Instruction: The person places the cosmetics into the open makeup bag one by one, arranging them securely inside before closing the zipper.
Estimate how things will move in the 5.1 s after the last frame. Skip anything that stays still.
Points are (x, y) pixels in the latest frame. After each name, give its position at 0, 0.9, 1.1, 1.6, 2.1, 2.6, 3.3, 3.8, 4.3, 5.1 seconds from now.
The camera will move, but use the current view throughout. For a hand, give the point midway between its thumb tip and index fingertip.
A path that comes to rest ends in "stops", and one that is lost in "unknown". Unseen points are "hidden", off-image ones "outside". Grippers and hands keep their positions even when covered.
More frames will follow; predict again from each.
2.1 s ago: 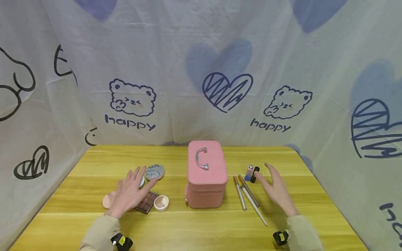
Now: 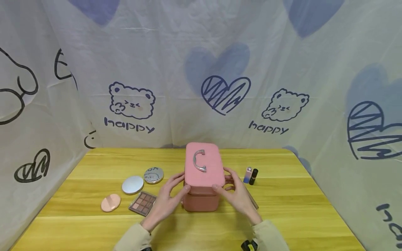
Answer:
left hand: (188, 177) (187, 170) (187, 169) (185, 172) (183, 176) (183, 177) (184, 178) (184, 178) (184, 178) (171, 187)
right hand: (217, 173) (205, 179) (203, 178) (209, 175) (218, 171) (224, 167) (237, 163) (239, 164) (241, 166) (242, 166)

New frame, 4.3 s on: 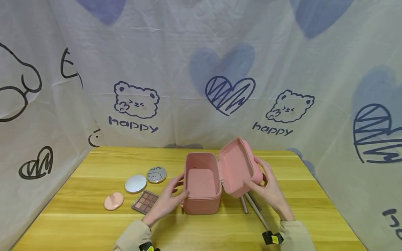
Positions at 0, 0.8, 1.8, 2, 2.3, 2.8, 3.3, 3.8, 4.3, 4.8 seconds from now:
square eyeshadow palette: (146, 202) hidden (147, 203) (147, 203) (147, 200) (149, 190) (163, 177) (186, 165) (201, 164) (206, 168)
left hand: (187, 178) (174, 187) (151, 199) (151, 199) (151, 196) (154, 185) (168, 173) (188, 163) (201, 164) (203, 167)

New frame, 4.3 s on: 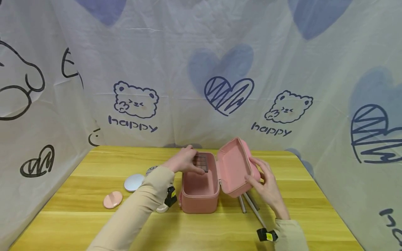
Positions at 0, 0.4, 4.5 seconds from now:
square eyeshadow palette: (199, 163) (205, 167) (203, 178)

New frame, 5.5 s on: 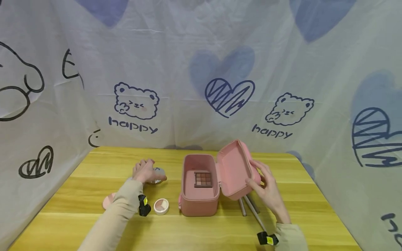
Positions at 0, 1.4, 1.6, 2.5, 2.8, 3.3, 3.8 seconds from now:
round silver compact with cartoon print: (158, 174) (157, 175) (156, 175) (163, 166) (169, 159) (186, 157) (201, 162)
left hand: (161, 168) (157, 175) (157, 175) (165, 167) (169, 163) (183, 161) (195, 165)

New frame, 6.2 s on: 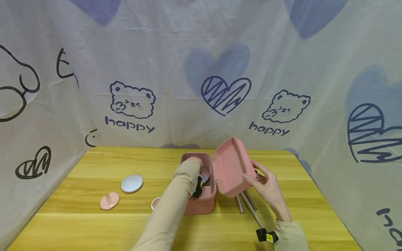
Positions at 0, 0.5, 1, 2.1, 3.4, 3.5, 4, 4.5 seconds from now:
plain round silver-white compact: (132, 184) (132, 184) (132, 184) (132, 184) (131, 184) (131, 184) (133, 183) (139, 175)

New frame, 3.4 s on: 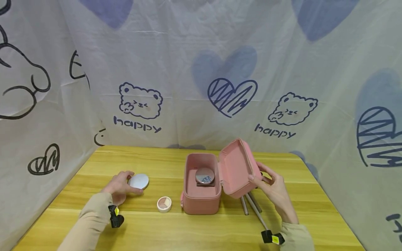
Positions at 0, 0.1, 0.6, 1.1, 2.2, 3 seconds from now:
plain round silver-white compact: (138, 182) (138, 182) (140, 181) (146, 174) (180, 152) (197, 157)
left hand: (140, 181) (141, 181) (142, 181) (149, 174) (180, 154) (195, 159)

